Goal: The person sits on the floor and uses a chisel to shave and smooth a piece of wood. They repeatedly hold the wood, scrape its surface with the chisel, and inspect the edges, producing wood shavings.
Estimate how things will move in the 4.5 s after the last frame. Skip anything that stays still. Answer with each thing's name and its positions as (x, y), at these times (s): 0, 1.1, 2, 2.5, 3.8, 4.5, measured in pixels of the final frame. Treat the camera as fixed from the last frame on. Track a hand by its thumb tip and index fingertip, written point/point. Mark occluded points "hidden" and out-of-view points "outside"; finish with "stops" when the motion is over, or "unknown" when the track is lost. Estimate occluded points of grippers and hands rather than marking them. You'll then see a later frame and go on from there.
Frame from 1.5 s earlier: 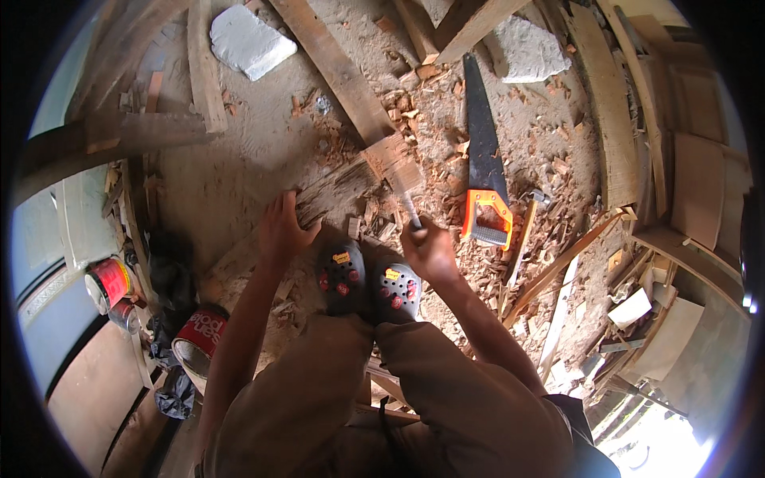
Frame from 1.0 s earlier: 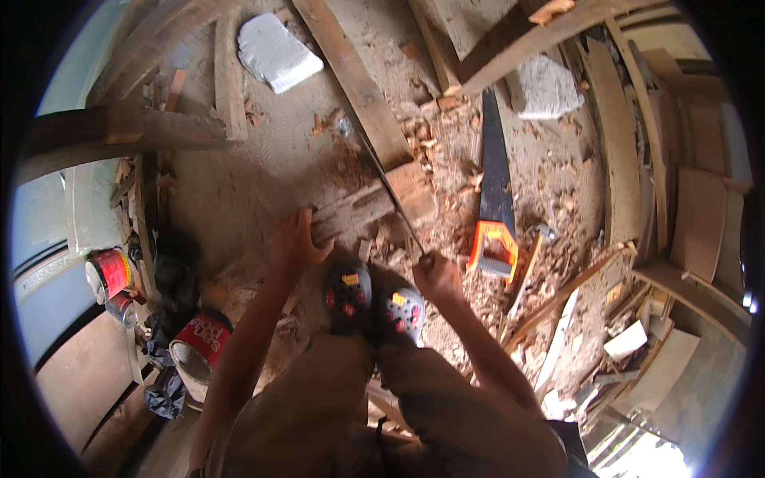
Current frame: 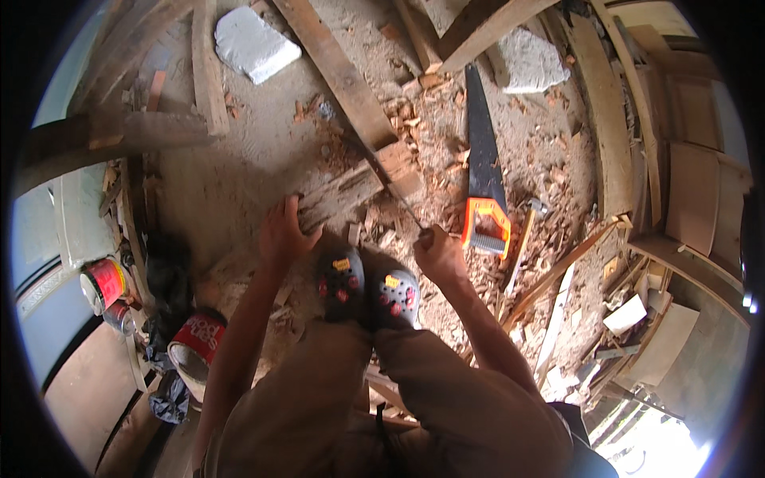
machete: (387, 183) (380, 165) (374, 172) (384, 181) (398, 171) (386, 191)
left hand: (316, 232)/(299, 204) (315, 228)/(297, 198) (312, 226)/(296, 185) stops
right hand: (425, 238)/(428, 237) (398, 237)/(409, 231) (400, 238)/(410, 243) (405, 237)/(409, 253) (421, 225)/(416, 247) (412, 245)/(416, 264)

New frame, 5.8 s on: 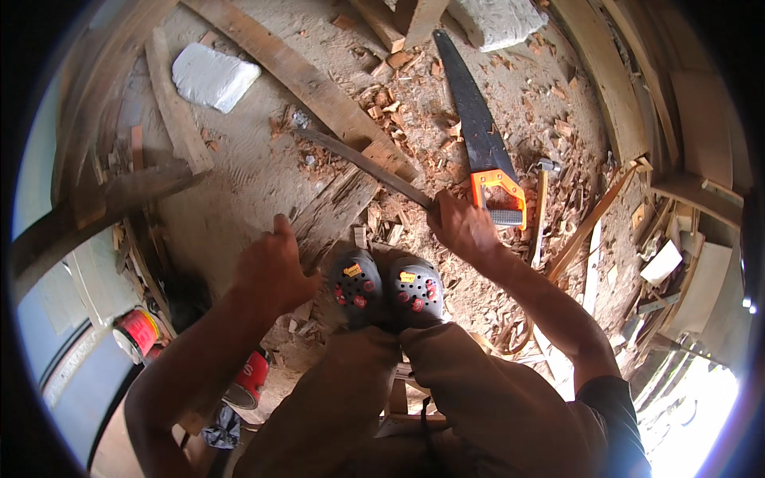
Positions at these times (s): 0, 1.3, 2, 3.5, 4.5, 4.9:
notched wooden plank: (290, 249) (260, 253) (263, 261) (258, 281) (270, 255) (269, 258)
machete: (371, 167) (373, 145) (353, 163) (345, 150) (364, 148) (332, 156)
left hand: (315, 273)/(276, 229) (310, 257)/(269, 192) (320, 253)/(275, 194) (318, 265)/(266, 197) (320, 262)/(274, 198) (321, 257)/(275, 206)
right hand: (433, 213)/(444, 206) (414, 209)/(427, 203) (410, 214)/(422, 206) (410, 211)/(422, 204) (413, 203)/(423, 196) (406, 210)/(417, 210)

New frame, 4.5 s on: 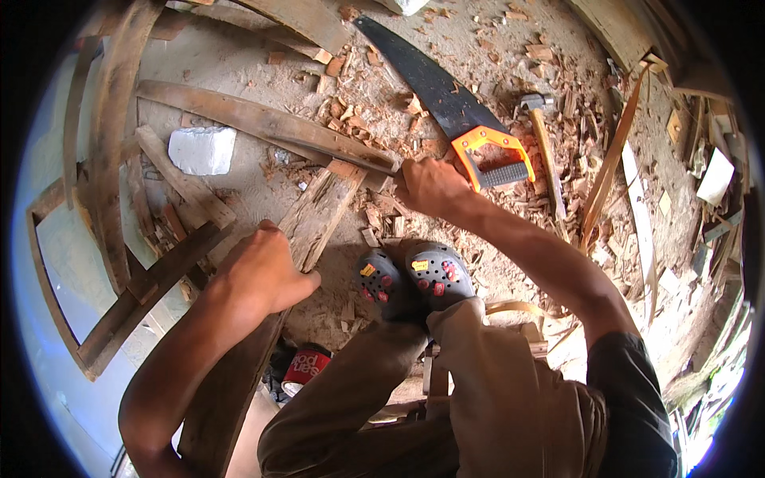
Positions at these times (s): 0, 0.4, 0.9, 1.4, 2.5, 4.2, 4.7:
machete: (335, 161) (305, 184) (305, 182) (301, 180) (308, 174) (315, 167) (299, 175)
right hand: (400, 192)/(410, 182) (391, 204)/(406, 198) (392, 205)/(406, 197) (392, 206)/(403, 195) (395, 199)/(405, 192) (391, 192)/(399, 186) (392, 187)/(404, 187)

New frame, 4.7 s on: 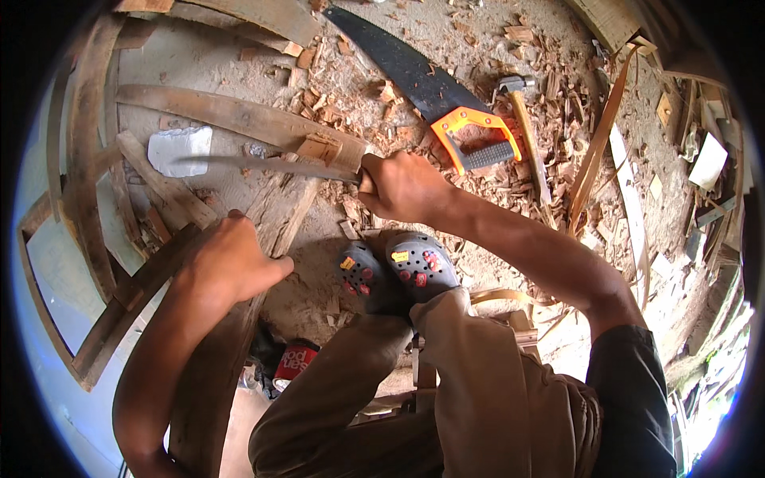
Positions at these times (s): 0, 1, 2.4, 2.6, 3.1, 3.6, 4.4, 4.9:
notched wooden plank: (245, 272) (247, 276) (241, 266) (249, 260) (254, 272) (157, 405) outside (211, 436)
machete: (281, 166) (278, 172) (329, 146) (333, 153) hidden hidden (373, 321) (393, 264)
left hand: (281, 261)/(246, 241) (283, 262)/(245, 243) (277, 260)/(240, 240) (277, 257)/(241, 218) (284, 295)/(236, 266) (175, 423)/(139, 383) outside (178, 462)/(159, 412)
right hand: (374, 177)/(387, 176) (373, 180)/(386, 173) (393, 182)/(406, 177) (400, 190)/(409, 182) (542, 231)/(549, 225) (662, 233)/(664, 222) (452, 259)/(464, 237) (444, 218)/(452, 197)

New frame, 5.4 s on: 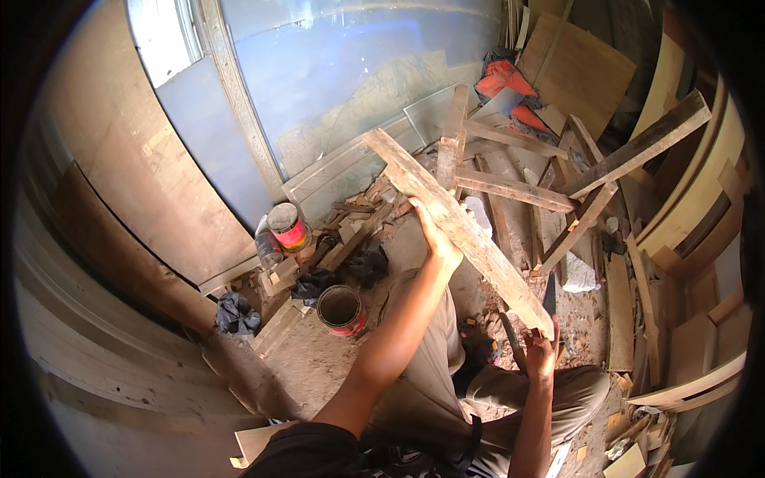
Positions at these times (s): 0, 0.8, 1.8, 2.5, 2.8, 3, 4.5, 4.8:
notched wooden plank: (460, 229) (525, 258) (490, 245) (485, 246) (548, 237) (545, 245) (511, 258) (504, 249)
machete: (514, 341) (560, 315) stops
left hand: (409, 202)/(451, 193) (556, 247)/(535, 225) (413, 201)/(456, 187) (491, 203)/(488, 187) (581, 219)/(558, 205) (584, 227)/(559, 209) (475, 213)/(476, 205) (490, 202)/(494, 189)
right hand: (543, 333)/(546, 315) (479, 371)/(470, 375) (570, 332)/(563, 331) (516, 331)/(499, 332) (520, 323)/(533, 314) (501, 298)/(534, 271) (513, 258)/(530, 241) (524, 223)/(531, 216)

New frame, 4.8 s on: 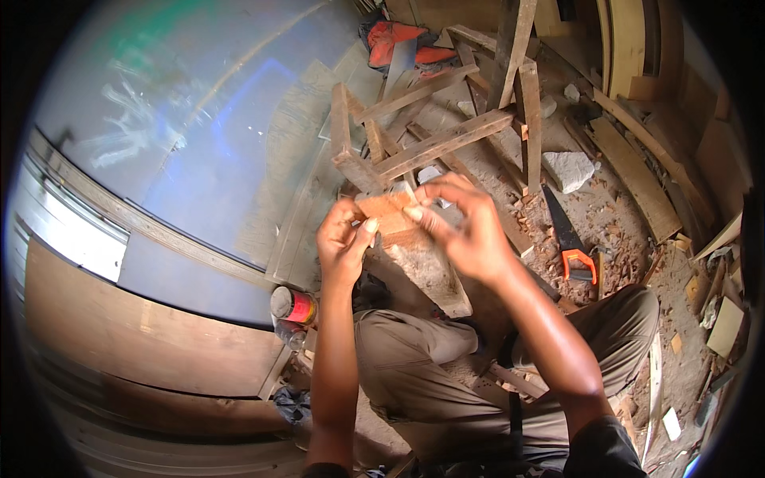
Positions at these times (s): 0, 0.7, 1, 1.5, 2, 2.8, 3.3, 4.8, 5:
notched wooden plank: (418, 253) (421, 235) (404, 235) (380, 243) (373, 264) (412, 294) (407, 294) stops
machete: (538, 281) (534, 283) (531, 288) (534, 275) (496, 261) (380, 287) (389, 274) (374, 303) (363, 285)
left hand: (375, 215)/(373, 198) (392, 223)/(383, 214) (358, 225)/(354, 224) (330, 231)/(329, 233) (326, 258)/(331, 265) (403, 328)/(391, 316) (389, 326)/(378, 316) (378, 332)/(375, 326) (382, 332)/(377, 326)
right hand: (416, 216)/(422, 199) (559, 300)/(569, 294) (557, 308)/(560, 305) (557, 304)/(561, 304) (537, 294)/(541, 295) (429, 362)/(434, 338) (427, 358)/(434, 336) (431, 362)/(434, 341) (431, 360)/(430, 334)

